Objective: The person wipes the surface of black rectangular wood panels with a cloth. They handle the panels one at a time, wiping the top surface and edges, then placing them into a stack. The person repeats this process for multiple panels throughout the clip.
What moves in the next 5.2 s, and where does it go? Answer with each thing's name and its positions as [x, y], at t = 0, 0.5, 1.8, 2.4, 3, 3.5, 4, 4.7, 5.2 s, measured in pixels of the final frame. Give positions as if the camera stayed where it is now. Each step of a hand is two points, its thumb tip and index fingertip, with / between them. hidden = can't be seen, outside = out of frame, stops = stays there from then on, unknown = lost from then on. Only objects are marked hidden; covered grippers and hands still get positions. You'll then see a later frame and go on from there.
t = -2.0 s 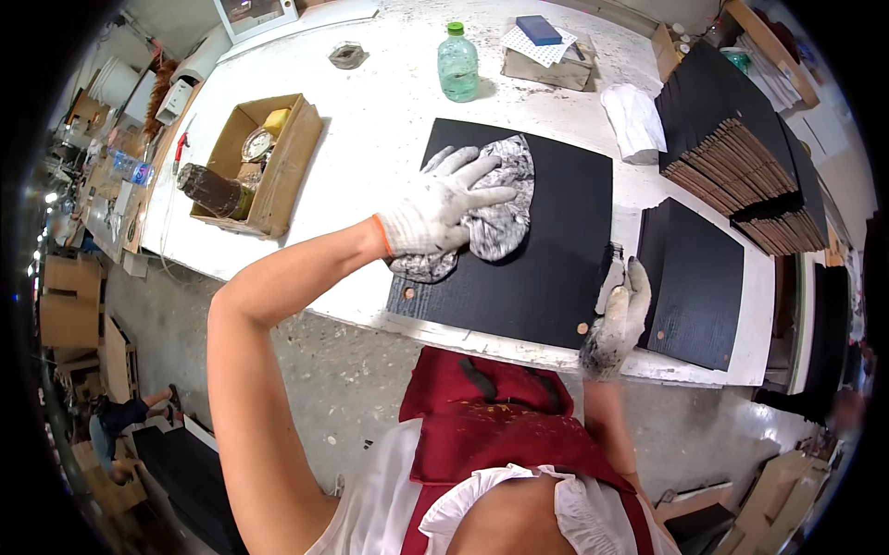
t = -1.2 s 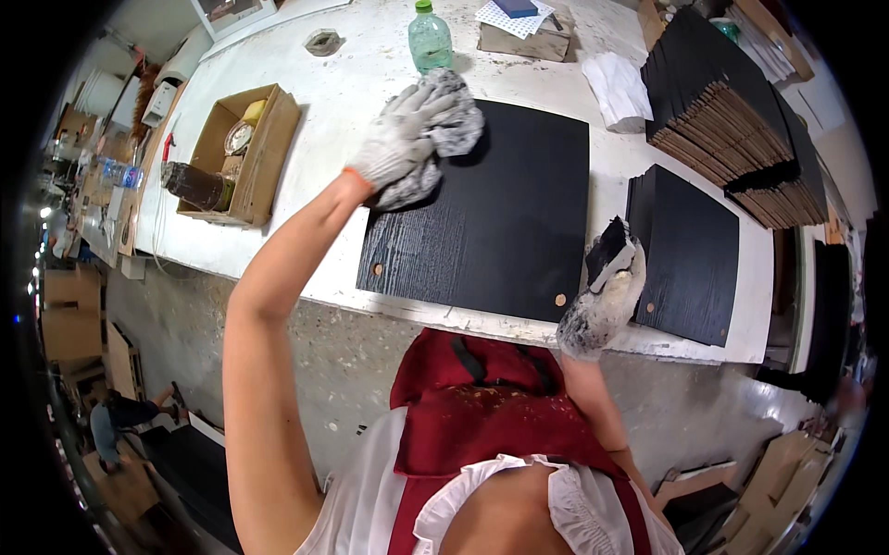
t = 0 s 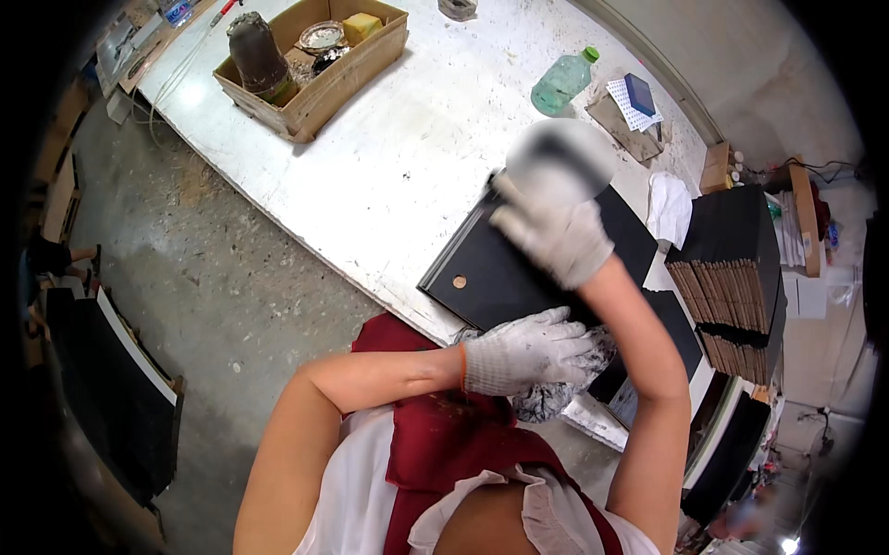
stained grey-white cloth: [563, 382] [566, 378] [562, 373] [543, 358] [511, 177] [533, 184] stops
small black sanding block: [506, 187] [543, 140] [624, 198] [641, 275] [583, 410] [416, 260] [584, 408] [577, 392] [576, 396]
left hand: [543, 380]/[584, 378] [551, 382]/[588, 375] [517, 369]/[573, 371] [532, 362]/[557, 341] [525, 181]/[531, 142] [499, 184]/[560, 161] [520, 191]/[556, 160] [507, 187]/[557, 160] [523, 186]/[559, 159]
right hand: [497, 216]/[508, 186] [534, 149]/[553, 136] [614, 204]/[621, 204] [627, 279]/[641, 271] [566, 432]/[595, 409] [406, 299]/[412, 267] [568, 422]/[589, 402] [567, 415]/[594, 383] [567, 421]/[592, 387]

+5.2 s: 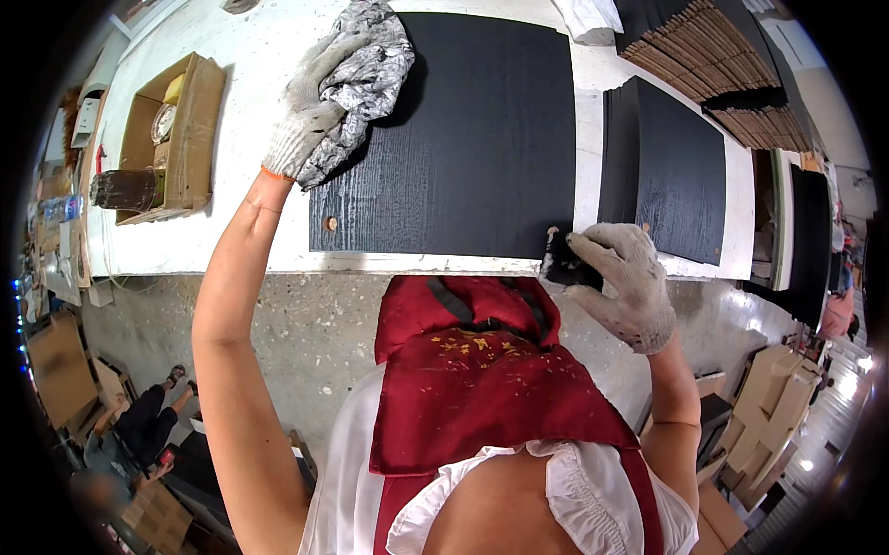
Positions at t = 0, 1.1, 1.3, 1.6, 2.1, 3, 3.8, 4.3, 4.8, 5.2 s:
stained grey-white cloth: [367, 86] [384, 71] [384, 71] [384, 69] [375, 76] [411, 246] [511, 70] [323, 80] [278, 241] [252, 278]
small black sanding block: [567, 259] [357, 250] [342, 241] [343, 231] [590, 166] [590, 182] [534, 186] [529, 181] [536, 186] [540, 193]
black wood panel: [451, 135] [451, 135] [451, 135] [451, 135] [451, 135] [451, 135] [451, 135] [413, 114] [405, 106] [374, 140]
left hand: [356, 89]/[365, 38] [366, 94]/[382, 35] [364, 92]/[380, 34] [365, 92]/[382, 34] [350, 105]/[371, 40] [382, 271]/[424, 214] [483, 72]/[543, 42] [334, 71]/[347, 30] [281, 187]/[279, 155] [245, 242]/[249, 225]
right hand: [576, 293]/[578, 240] [377, 269]/[354, 225] [358, 261]/[338, 217] [360, 257]/[341, 212] [587, 195]/[604, 158] [598, 212]/[606, 176] [517, 207]/[567, 173] [504, 197]/[561, 164] [513, 202]/[567, 170] [534, 214]/[562, 177]

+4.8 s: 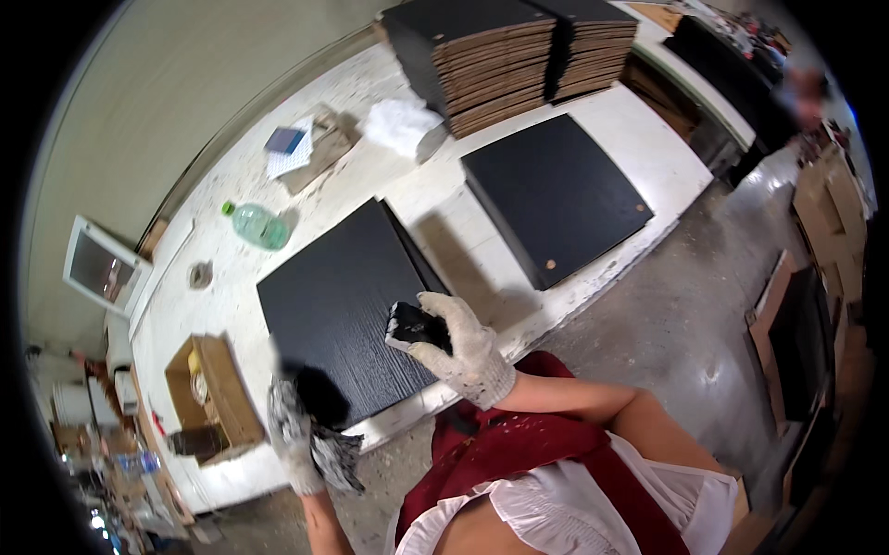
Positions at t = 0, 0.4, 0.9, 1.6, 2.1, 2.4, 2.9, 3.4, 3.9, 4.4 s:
stained grey-white cloth: [320, 441] [315, 472] [356, 402] [521, 278] [534, 265] [543, 272] [568, 262] [322, 306] [347, 293] [410, 368]
small black sanding block: [415, 327] [429, 325] [575, 228] [627, 183] [637, 177] [636, 170] [645, 162] [645, 163] [645, 157] [567, 211]
black wood panel: [347, 308] [346, 342] [442, 246] [553, 184] [553, 186] [544, 185] [529, 187] stops
left hand: [302, 406]/[288, 386] [298, 450]/[295, 439] [347, 383]/[348, 364] [536, 260]/[530, 251] [544, 246]/[534, 235] [543, 257]/[523, 235] [558, 258]/[525, 233] [311, 296]/[300, 276] [335, 299]/[327, 246] [394, 391]/[402, 337]
right hand: [408, 348]/[429, 299] [430, 344]/[441, 299] [591, 226]/[582, 207] [637, 174]/[632, 166] [642, 168]/[645, 161] [641, 160]/[646, 155] [651, 149]/[638, 148] [645, 149]/[640, 146] [649, 142]/[640, 149] [575, 216]/[582, 178]

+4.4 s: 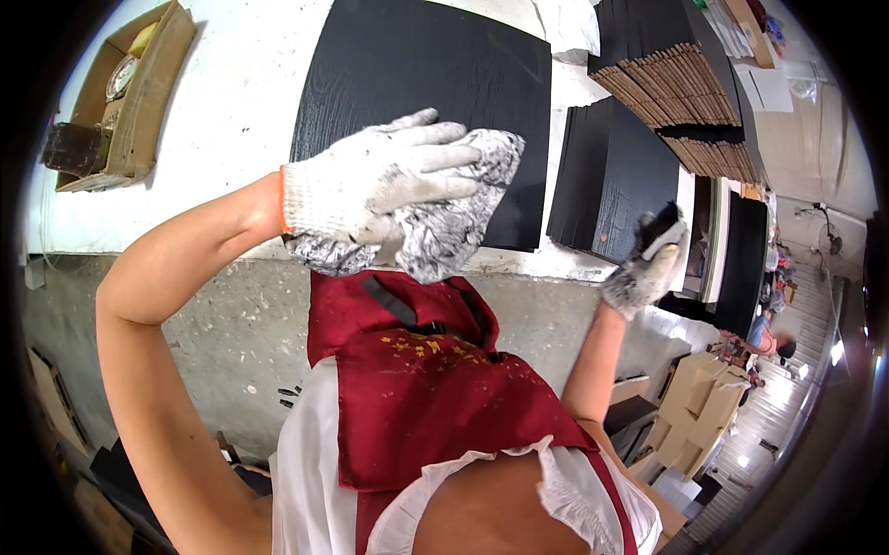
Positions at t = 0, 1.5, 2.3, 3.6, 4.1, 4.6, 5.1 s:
stained grey-white cloth: [444, 215] [448, 248] [496, 252] [489, 226] [484, 227] [481, 226] [372, 64]
small black sanding block: [660, 230] [562, 175] [298, 110] outside [541, 37] [538, 250] [521, 254]
left hand: [393, 222]/[473, 179] [407, 275]/[467, 230] [474, 243]/[522, 209] [447, 254]/[505, 219] [436, 256]/[492, 225] [437, 256]/[486, 228] [330, 78]/[376, 24]
right hand: [676, 246]/[680, 224] [578, 189]/[584, 163] [316, 139]/[300, 104] outside [539, 37]/[546, 32] [530, 263]/[541, 238] [521, 279]/[529, 244]

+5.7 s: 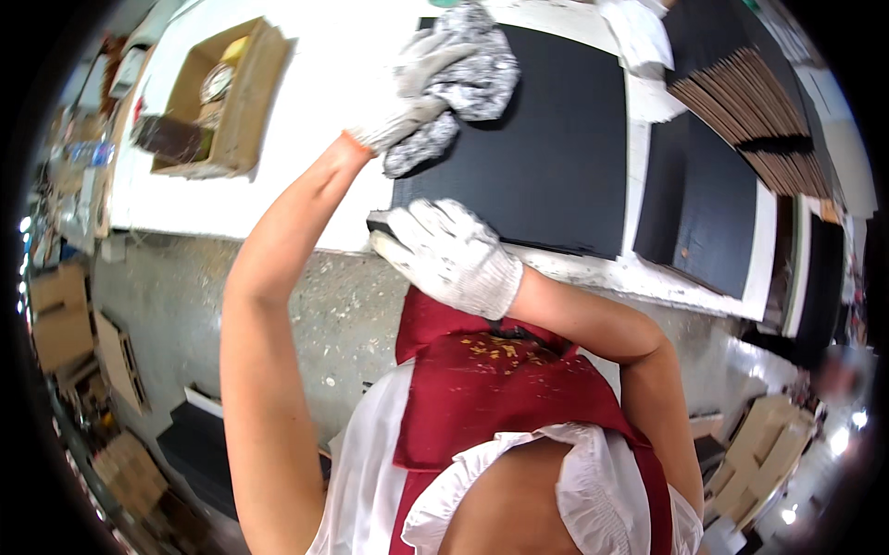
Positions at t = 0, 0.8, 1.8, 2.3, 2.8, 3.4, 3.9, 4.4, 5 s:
stained grey-white cloth: [465, 83] [569, 268] [613, 106] [616, 136] [568, 68] [368, 116] [346, 84] [348, 36] [394, 253]
small black sanding block: [386, 226] [674, 287] [561, 231] [546, 254] [554, 240] [559, 238] [603, 154] [768, 79] [663, 170]
black wood panel: [521, 139] [521, 139] [521, 139] [521, 139] [472, 165] [463, 193] [477, 148] [637, 54] [534, 158]
left hand: [433, 98]/[473, 48] [513, 258]/[584, 261] [587, 111]/[636, 96] [593, 136]/[637, 129] [546, 72]/[581, 37] [350, 143]/[350, 87] [319, 61]/[317, 44] [366, 97]/[376, 80] [387, 267]/[366, 233]
right hand: [411, 260]/[390, 236] [669, 305]/[684, 285] [553, 263]/[579, 219] [544, 288]/[562, 233] [551, 272]/[573, 216] [554, 262]/[573, 212] [633, 151]/[616, 125] [780, 107]/[758, 63] [684, 171]/[684, 141]

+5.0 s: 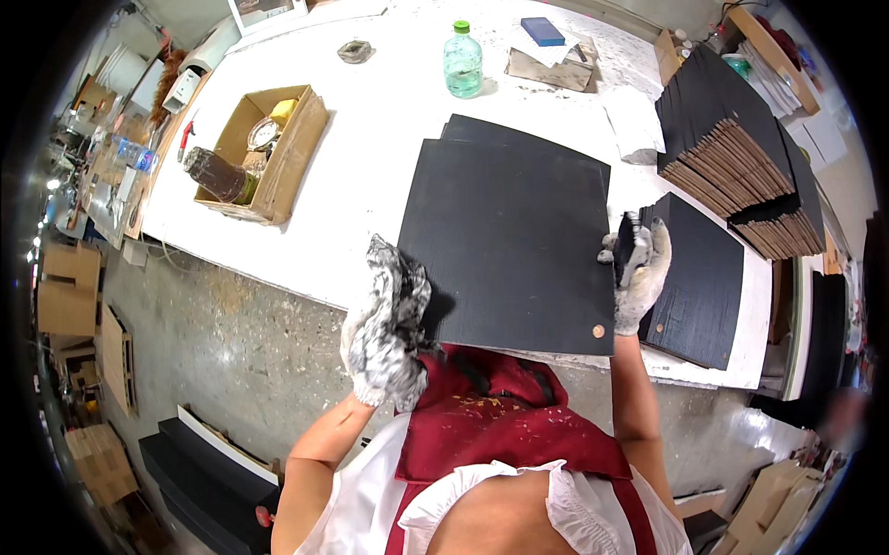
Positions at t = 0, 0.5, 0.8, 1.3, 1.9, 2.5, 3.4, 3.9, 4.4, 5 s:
stained grey-white cloth: [392, 316] [321, 278] [385, 260] [366, 236] [503, 157] [512, 212] [515, 223] [490, 214] [502, 103] [504, 158]
small black sanding block: [628, 247] [629, 240] [616, 267] [611, 262] [593, 276] [618, 295] [618, 296] [613, 285] [609, 283] [611, 277]
black wood panel: [511, 243] [509, 225] stops
left hand: [385, 328]/[370, 297] [350, 283]/[329, 243] [377, 252]/[387, 237] [398, 264]/[395, 200] [493, 168]/[530, 132] [482, 241]/[540, 219] [514, 220]/[533, 181] [457, 243]/[500, 202] [487, 97]/[490, 70] [492, 120]/[500, 102]
right hand: [643, 246]/[652, 218] [645, 249]/[650, 226] [639, 278]/[632, 252] [613, 279]/[632, 256] [584, 293]/[617, 274] [614, 313]/[637, 295] [611, 319]/[636, 296] [602, 305]/[626, 285] [597, 305]/[621, 281] [623, 285]/[616, 260]

